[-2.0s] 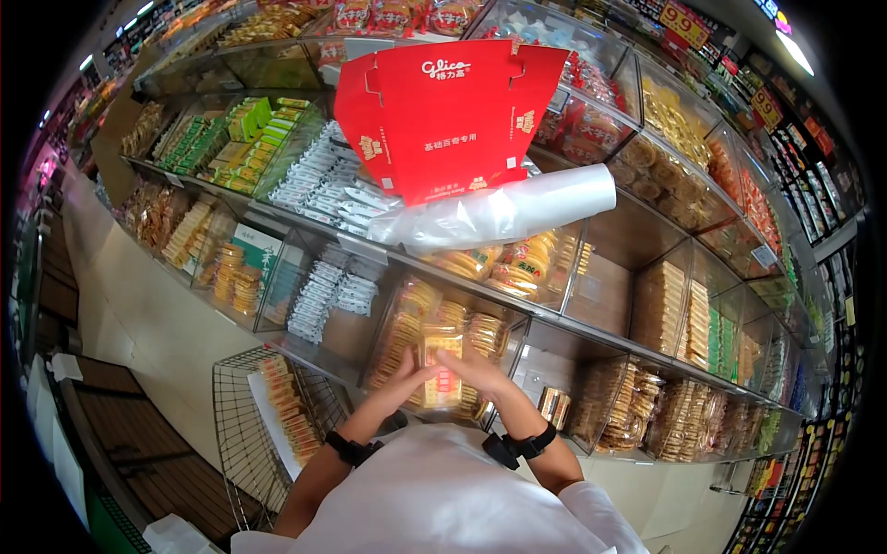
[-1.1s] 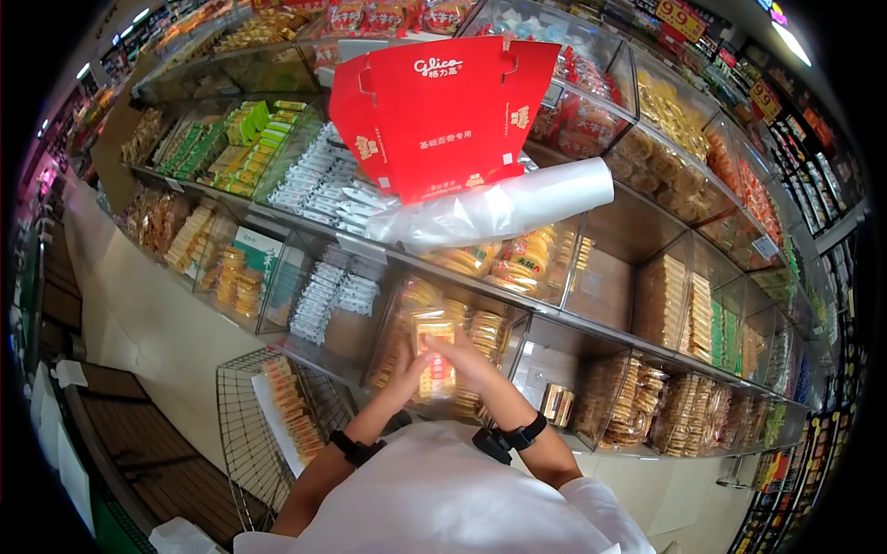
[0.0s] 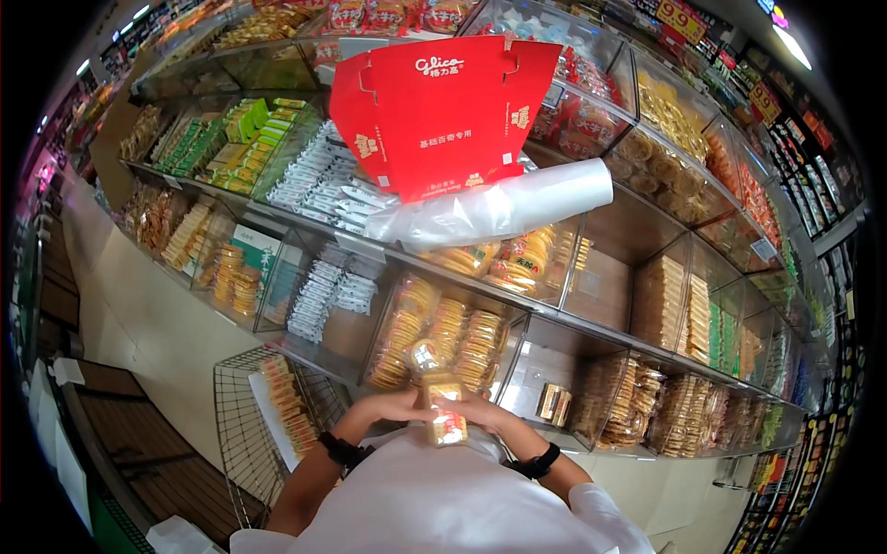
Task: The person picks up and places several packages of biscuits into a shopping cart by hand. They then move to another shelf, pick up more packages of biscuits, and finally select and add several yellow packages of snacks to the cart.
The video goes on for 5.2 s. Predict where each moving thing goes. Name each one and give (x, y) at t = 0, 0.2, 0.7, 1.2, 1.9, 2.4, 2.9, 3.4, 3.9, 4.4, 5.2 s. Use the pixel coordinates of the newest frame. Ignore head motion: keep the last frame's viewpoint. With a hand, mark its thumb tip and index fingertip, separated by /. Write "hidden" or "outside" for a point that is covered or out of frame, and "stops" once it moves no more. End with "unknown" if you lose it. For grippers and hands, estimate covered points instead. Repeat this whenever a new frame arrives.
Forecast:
stack of yellow biscuit packets with red labels: (445, 410) (442, 410) (440, 412) (430, 378) (402, 369) (378, 417) (343, 410) (283, 464) (288, 479) (293, 467) (274, 464)
left hand: (436, 419)/(441, 389) (430, 419)/(437, 388) (428, 422)/(437, 397) (420, 376)/(415, 352) (371, 368)/(398, 366) (347, 392)/(378, 397) (326, 412)/(348, 405) (270, 465)/(284, 454) (283, 476)/(287, 470) (287, 465)/(289, 470) (272, 458)/(271, 484)
right hand: (437, 401)/(434, 388) (432, 399)/(426, 387) (434, 415)/(428, 384) (421, 369)/(421, 343) (411, 403)/(421, 328) (400, 429)/(360, 430) (377, 414)/(343, 401) (364, 389)/(347, 374) (353, 384)/(354, 377) (348, 384)/(340, 373) (352, 383)/(343, 372)

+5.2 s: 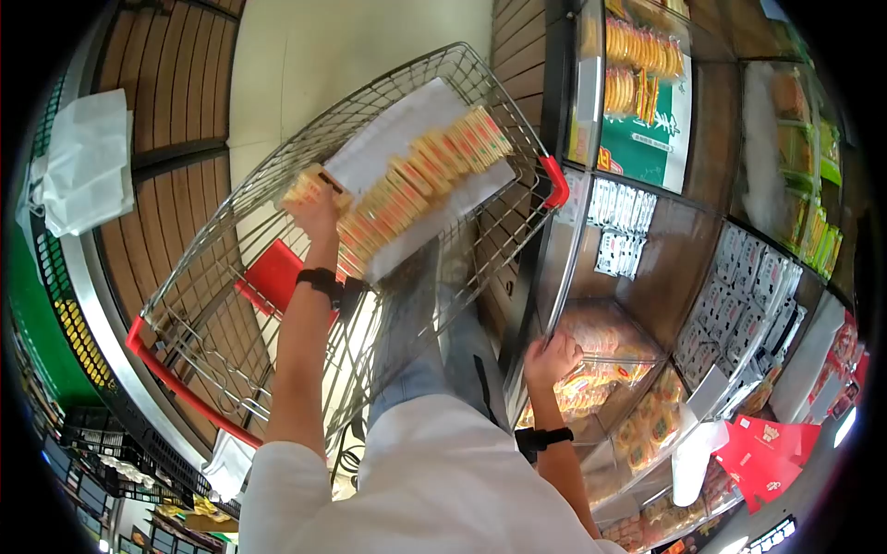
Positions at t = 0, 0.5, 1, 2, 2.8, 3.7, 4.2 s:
stack of yellow biscuit packets with red labels: (317, 191) (318, 183) (339, 180) hidden hidden hidden hidden
left hand: (327, 186)/(282, 201) (342, 175)/(291, 192) (342, 188)/(325, 185) (516, 320)/(517, 287) (575, 397)/(599, 390) (628, 383)/(643, 382) (635, 379)/(653, 380)
right hand: (543, 341)/(557, 327) (544, 338)/(559, 322) (544, 340)/(557, 327) (560, 400)/(570, 388) (558, 432)/(563, 431) (566, 431)/(566, 432) (566, 430)/(566, 431)

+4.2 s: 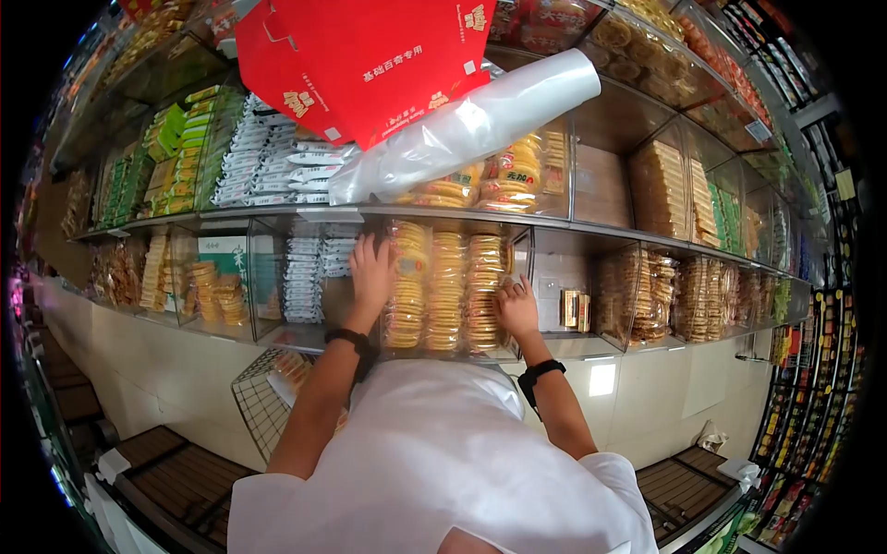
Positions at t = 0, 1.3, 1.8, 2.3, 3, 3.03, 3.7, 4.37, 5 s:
left hand: (391, 262)/(387, 240) (388, 293)/(392, 266) (392, 298)/(394, 268) (395, 292)/(392, 264) (389, 292)/(389, 265) (390, 292)/(389, 265) (392, 290)/(389, 265) (406, 292)/(408, 259) (410, 273)/(413, 254)

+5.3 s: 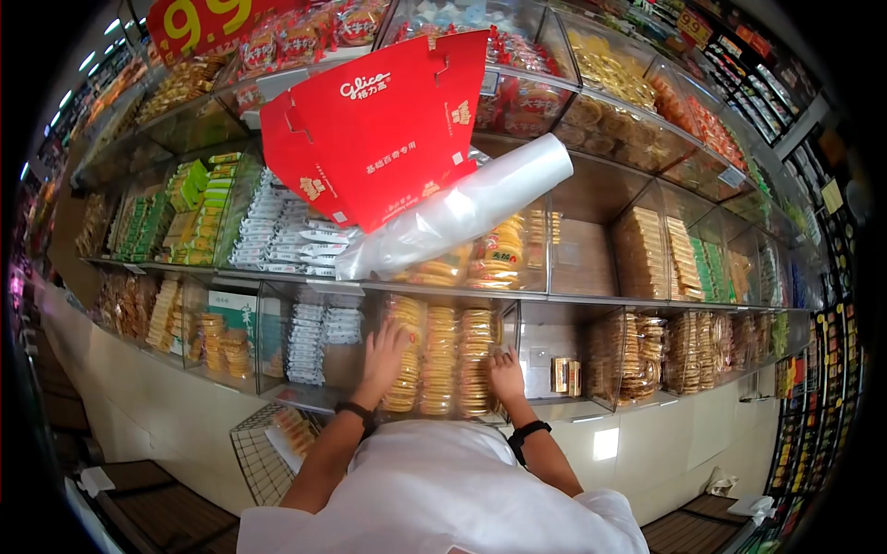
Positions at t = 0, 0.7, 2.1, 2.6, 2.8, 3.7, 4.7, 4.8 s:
left hand: (396, 350)/(403, 329) (395, 344)/(401, 328) outside outside outside outside outside outside

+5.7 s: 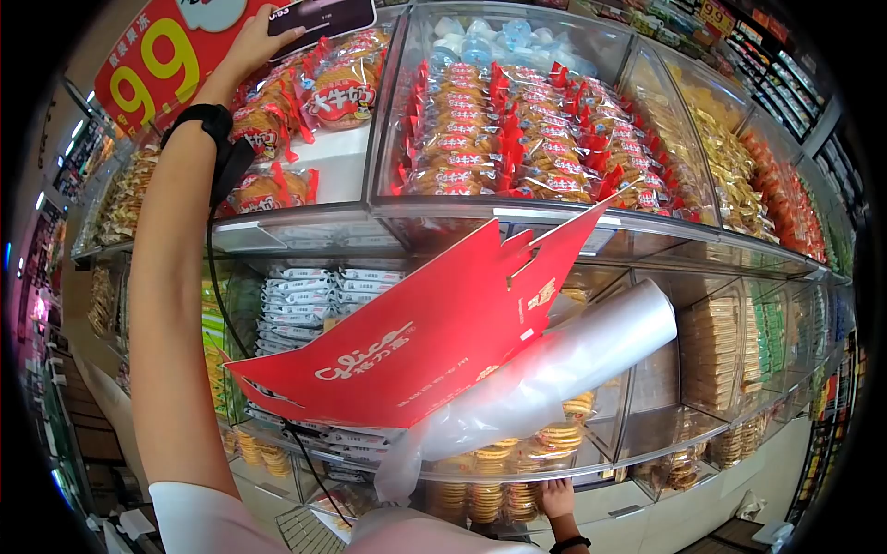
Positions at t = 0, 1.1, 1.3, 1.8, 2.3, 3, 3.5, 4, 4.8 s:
smartphone playing a video: (322, 19) (319, 20) (319, 20) (322, 18) (324, 9) (809, 122) hidden hidden hidden
left hand: (297, 30)/(276, 12) (291, 27)/(279, 13) (289, 28)/(279, 13) (296, 46)/(279, 5) (283, 41)/outside unknown
right hand: (544, 488)/(546, 477) (544, 487)/(547, 476) (544, 486)/(547, 476) (544, 487)/(547, 473) (543, 486)/(547, 475) (579, 524)/(582, 522) (669, 547)/(670, 544) (711, 526)/(709, 524) (784, 471)/(782, 471)

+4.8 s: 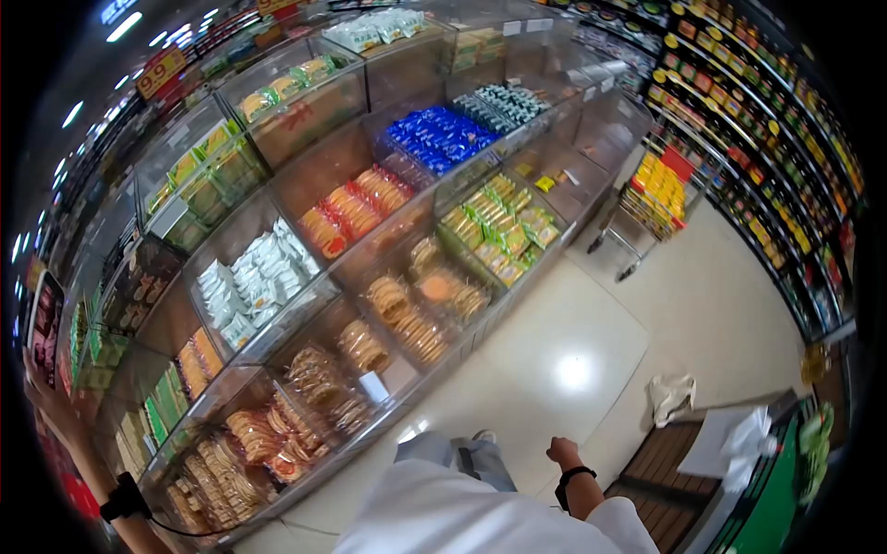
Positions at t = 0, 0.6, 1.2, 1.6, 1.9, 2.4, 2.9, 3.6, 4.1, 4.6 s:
smartphone playing a video: (44, 330) (270, 63) outside outside outside outside stops
right hand: (550, 450)/(554, 446) (593, 285)/(595, 281) (619, 229)/(619, 230) (618, 216)/(618, 218) (623, 229)/(625, 233) (614, 224)/(619, 226) (611, 223)/(613, 226) (612, 232)/(613, 234) (609, 222)/(611, 225) (609, 220)/(611, 223)

